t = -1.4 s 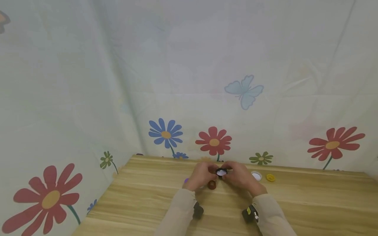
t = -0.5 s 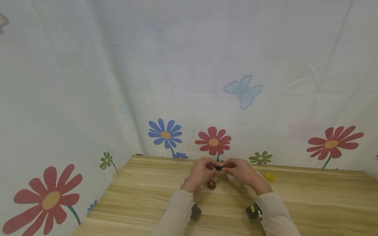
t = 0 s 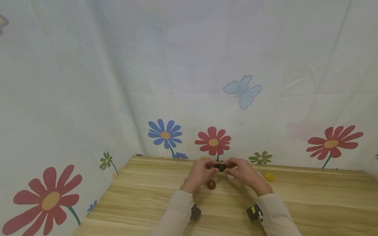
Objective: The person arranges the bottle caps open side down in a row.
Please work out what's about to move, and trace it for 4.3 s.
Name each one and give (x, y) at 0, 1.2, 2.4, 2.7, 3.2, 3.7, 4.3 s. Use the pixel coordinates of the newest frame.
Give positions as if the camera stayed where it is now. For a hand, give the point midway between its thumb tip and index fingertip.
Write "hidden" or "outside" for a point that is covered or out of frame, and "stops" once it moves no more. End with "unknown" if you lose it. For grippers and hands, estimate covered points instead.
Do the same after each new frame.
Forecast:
black bottle cap: (221, 167) (221, 168) (223, 173) (223, 176) (223, 179) (223, 182) (223, 184)
left hand: (214, 166) (215, 167) (218, 173) (218, 176) (218, 179) (217, 181) (217, 182)
right hand: (219, 167) (220, 166) (221, 173) (221, 176) (221, 179) (221, 182) (221, 183)

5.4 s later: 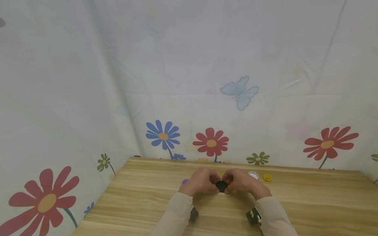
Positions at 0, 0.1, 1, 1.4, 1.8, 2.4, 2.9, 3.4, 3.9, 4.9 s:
left hand: (215, 184) (215, 184) (220, 169) (221, 169) (222, 171) (223, 174) (224, 172) (223, 170) (225, 168) (227, 168)
right hand: (220, 185) (220, 184) (228, 170) (227, 171) (227, 173) (226, 175) (226, 173) (227, 170) stops

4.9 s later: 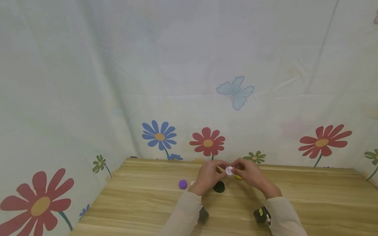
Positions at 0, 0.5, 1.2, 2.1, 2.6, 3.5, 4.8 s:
small white printed bottle cap: (229, 170) (229, 170) (230, 171) (231, 179) (231, 183) (231, 185) (232, 187)
left hand: (224, 168) (224, 169) (225, 171) (225, 178) (226, 182) (227, 184) (233, 172)
right hand: (226, 168) (226, 168) (225, 171) (228, 179) (228, 184) (229, 185) (239, 170)

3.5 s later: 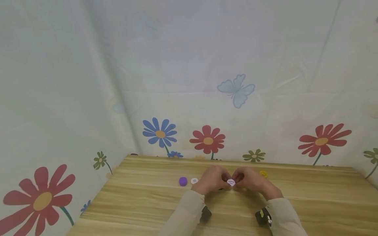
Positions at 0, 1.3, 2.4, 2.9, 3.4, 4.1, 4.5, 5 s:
left hand: (226, 182) (233, 170) (232, 170) (233, 169) stops
right hand: (229, 183) (238, 167) (234, 171) (236, 168) (237, 167) (239, 168) stops

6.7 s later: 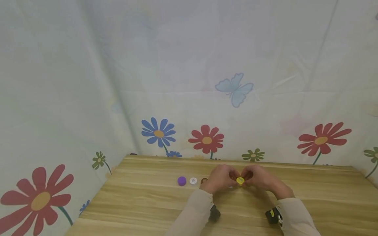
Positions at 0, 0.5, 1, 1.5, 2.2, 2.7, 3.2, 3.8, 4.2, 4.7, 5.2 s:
left hand: (234, 179) (234, 181) (234, 181) (235, 181) (239, 172) stops
right hand: (237, 181) (238, 182) (238, 183) (240, 180) (243, 167) (246, 170) stops

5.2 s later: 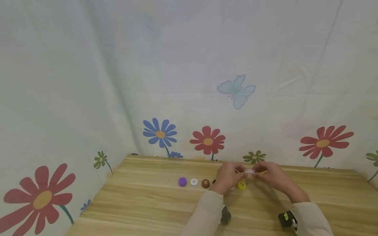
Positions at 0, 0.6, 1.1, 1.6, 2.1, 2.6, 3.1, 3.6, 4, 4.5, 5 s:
large plain white bottle cap: (249, 172) (249, 172) (249, 173) (250, 174) (251, 176) (253, 180) (253, 183) stops
left hand: (242, 171) (242, 169) (243, 170) (244, 173) (245, 175) (247, 180) stops
right hand: (246, 172) (246, 170) (246, 170) (245, 174) (247, 177) (249, 180) stops

